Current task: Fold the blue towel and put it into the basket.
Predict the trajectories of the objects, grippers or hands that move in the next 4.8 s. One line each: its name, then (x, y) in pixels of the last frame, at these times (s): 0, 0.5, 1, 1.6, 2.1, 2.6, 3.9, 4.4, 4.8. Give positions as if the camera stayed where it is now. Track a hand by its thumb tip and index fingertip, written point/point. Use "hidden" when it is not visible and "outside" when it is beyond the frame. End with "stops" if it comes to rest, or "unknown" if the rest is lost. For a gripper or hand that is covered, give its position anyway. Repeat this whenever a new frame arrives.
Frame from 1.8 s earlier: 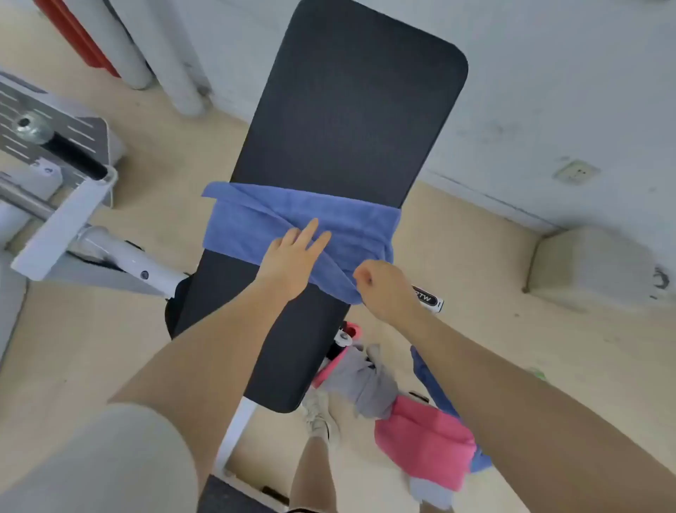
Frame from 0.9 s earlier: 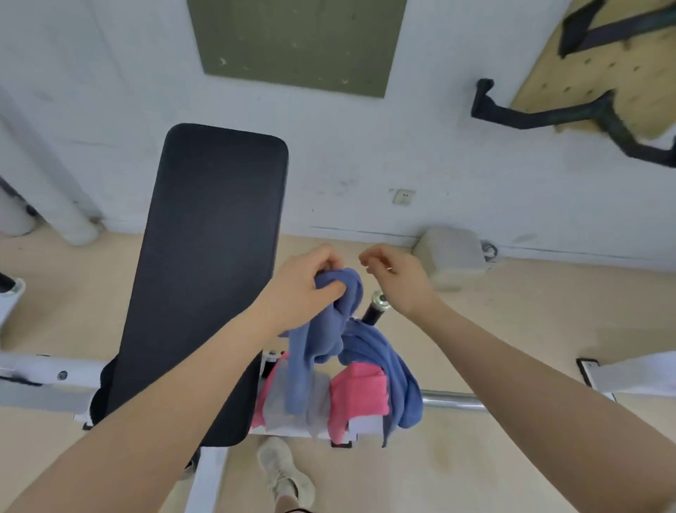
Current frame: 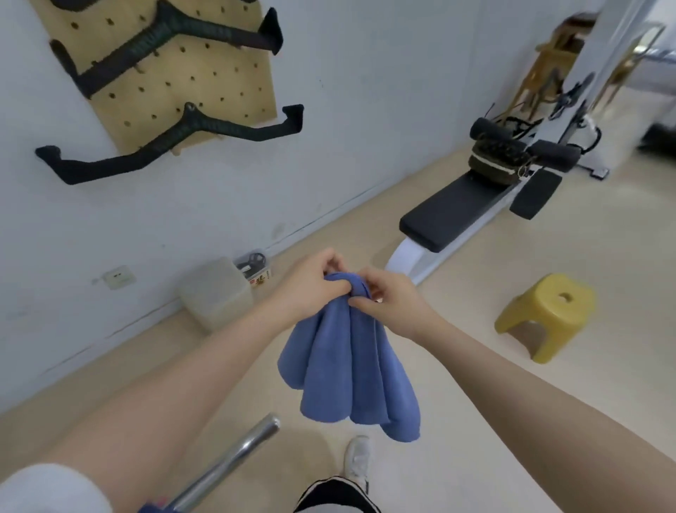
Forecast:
blue towel: (349, 360) (419, 222) (509, 173) (497, 141) (472, 136) (459, 145) (468, 201) (468, 207) (471, 201)
left hand: (350, 283)/(349, 275) (442, 192)/(443, 192) (501, 145)/(510, 142) (481, 121)/(477, 126) (448, 134)/(451, 135) (441, 159)/(448, 148) (438, 220)/(441, 222) (439, 202)/(442, 206) (452, 188)/(448, 190)
right hand: (352, 298)/(351, 295) (449, 197)/(436, 189) (515, 143)/(509, 140) (524, 121)/(515, 125) (489, 111)/(482, 114) (478, 141)/(475, 145) (442, 203)/(433, 204) (425, 201)/(425, 204) (446, 182)/(440, 184)

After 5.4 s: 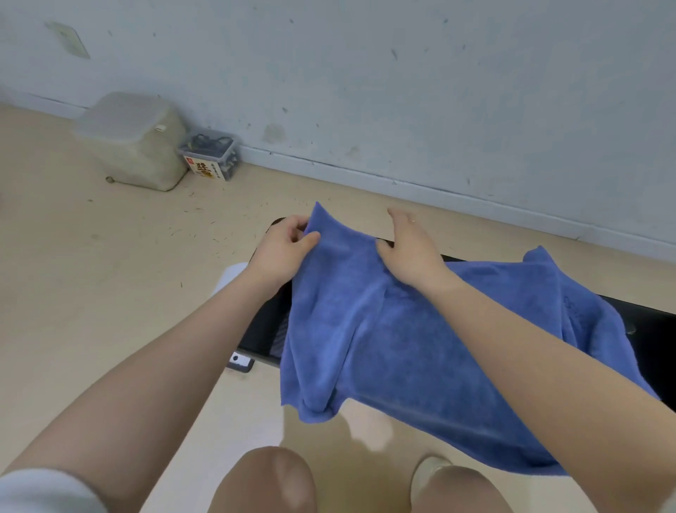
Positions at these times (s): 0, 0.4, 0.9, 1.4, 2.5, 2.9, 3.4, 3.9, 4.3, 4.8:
blue towel: (438, 354) (434, 337) (415, 343) (434, 335) (399, 329) (393, 325) (429, 353) (416, 334) (397, 325) (425, 344)
left hand: (316, 231)/(324, 229) (301, 264)/(309, 266) (245, 291)/(237, 274) (327, 277)/(327, 251) (480, 305)/(476, 263) (539, 402)/(528, 335) (545, 429)/(533, 355) (484, 300)/(480, 263) (486, 302)/(467, 263) (582, 443)/(604, 422)
right hand: (382, 240)/(387, 213) (301, 277)/(308, 241) (300, 263)/(311, 228) (355, 278)/(366, 282) (561, 318)/(569, 296) (640, 405)/(639, 398) outside (498, 322)/(499, 286) (615, 364)/(633, 336) outside

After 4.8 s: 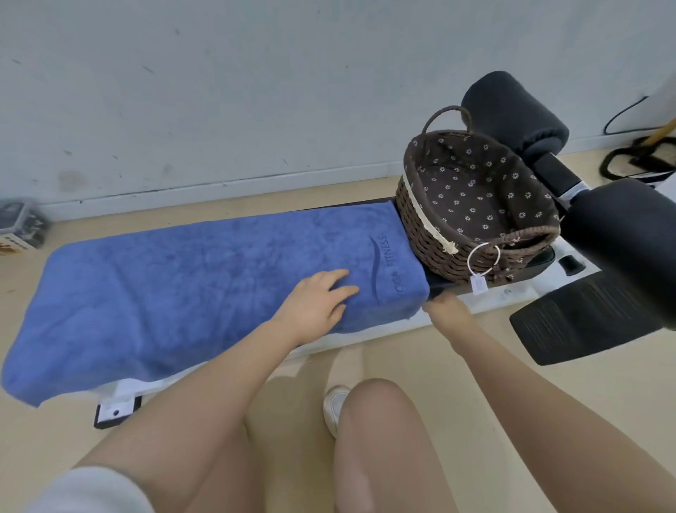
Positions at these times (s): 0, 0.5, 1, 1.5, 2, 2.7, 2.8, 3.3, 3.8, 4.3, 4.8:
blue towel: (222, 291) (217, 293) (143, 305) (145, 300) (153, 299) (192, 283) (190, 285) (185, 287) (184, 285) (201, 289) (230, 248)
left hand: (343, 301)/(356, 281) (329, 300)/(349, 282) (118, 319)/(130, 276) (37, 401)/(30, 399) (76, 307)/(90, 312) (226, 247)/(234, 240) (226, 251)/(233, 244) (213, 258)/(223, 250) (218, 254)/(229, 248) (185, 214)/(193, 213) (83, 226)/(97, 221)
right hand: (424, 306)/(422, 307) (393, 276)/(401, 287) (174, 259)/(170, 270) (131, 329)/(114, 332) (140, 293)/(133, 301) (255, 246)/(243, 240) (242, 251)/(234, 248) (231, 252)/(223, 256) (233, 248)/(222, 253) (243, 283)/(237, 276) (346, 241)/(337, 245)

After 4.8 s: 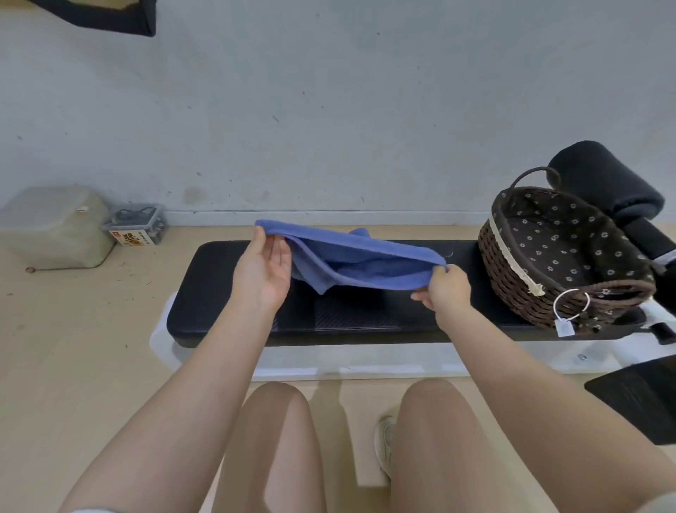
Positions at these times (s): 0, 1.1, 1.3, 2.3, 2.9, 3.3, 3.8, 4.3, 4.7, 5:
blue towel: (351, 257) (387, 165) (380, 235) (379, 278) (380, 289) (375, 281) stops
left hand: (263, 224)/(273, 222) (293, 161)/(300, 155) (298, 240)/(303, 238) (296, 302)/(299, 311) (301, 266)/(307, 273) (304, 247)/(304, 256) (313, 247)/(300, 235) (361, 287)/(349, 255) (363, 281)/(354, 252) (392, 288)/(385, 258)
right hand: (440, 268)/(431, 270) (472, 167)/(471, 156) (457, 242)/(458, 237) (471, 304)/(468, 309) (462, 268)/(458, 270) (447, 249)/(443, 252) (438, 250)/(449, 241) (374, 277)/(378, 255) (433, 263)/(443, 255) (432, 275)/(438, 281)

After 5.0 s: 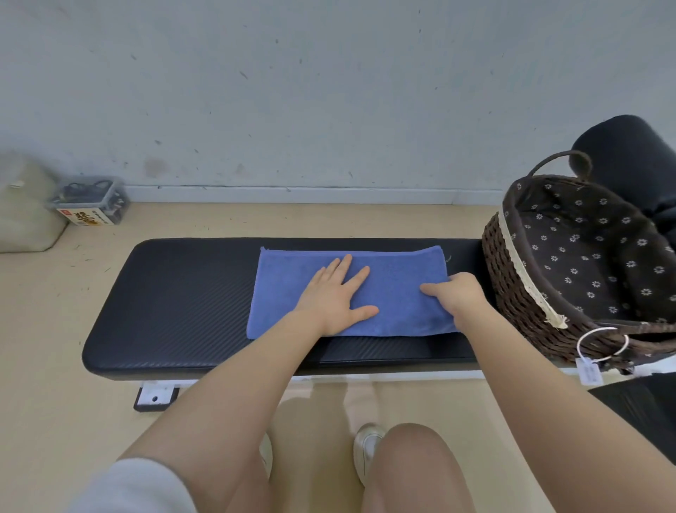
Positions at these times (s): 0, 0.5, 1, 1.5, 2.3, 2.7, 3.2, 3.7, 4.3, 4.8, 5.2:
blue towel: (354, 293) (327, 291) (305, 289) (301, 289) (331, 287) (303, 293) (309, 296) (407, 276) (573, 227) (544, 240) (557, 237)
left hand: (373, 305)/(366, 264) (307, 264)/(315, 247) (289, 272)/(276, 292) (267, 277)/(258, 266) (342, 323)/(324, 262) (274, 264)/(273, 248) (292, 271)/(284, 239) (380, 268)/(380, 250) (541, 205)/(566, 206) (523, 231)/(516, 233) (549, 231)/(540, 236)
right hand: (424, 287)/(431, 292) (361, 255)/(353, 239) (297, 274)/(288, 266) (313, 279)/(331, 252) (354, 273)/(360, 259) (307, 284)/(302, 284) (296, 309)/(323, 311) (431, 285)/(425, 256) (602, 207)/(611, 197) (578, 241)/(569, 233) (580, 227)/(562, 223)

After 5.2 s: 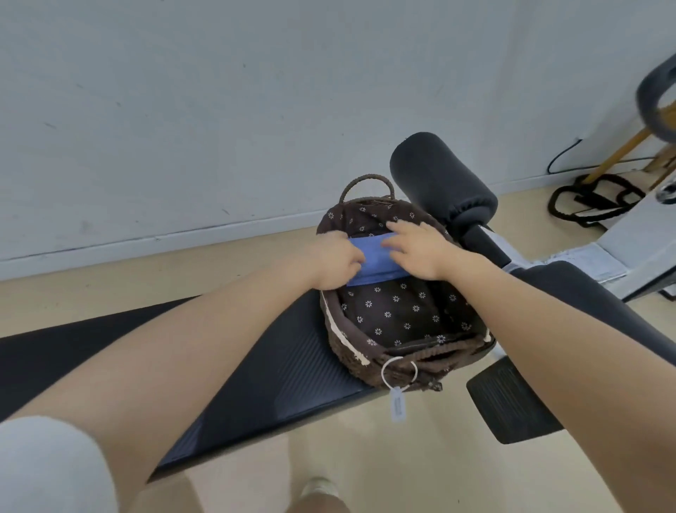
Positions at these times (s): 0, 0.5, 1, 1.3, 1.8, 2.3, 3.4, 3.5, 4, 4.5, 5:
left hand: (357, 259)/(358, 262) (98, 375)/(106, 360) outside unknown
right hand: (390, 248)/(382, 243) (203, 318)/(220, 333) outside unknown

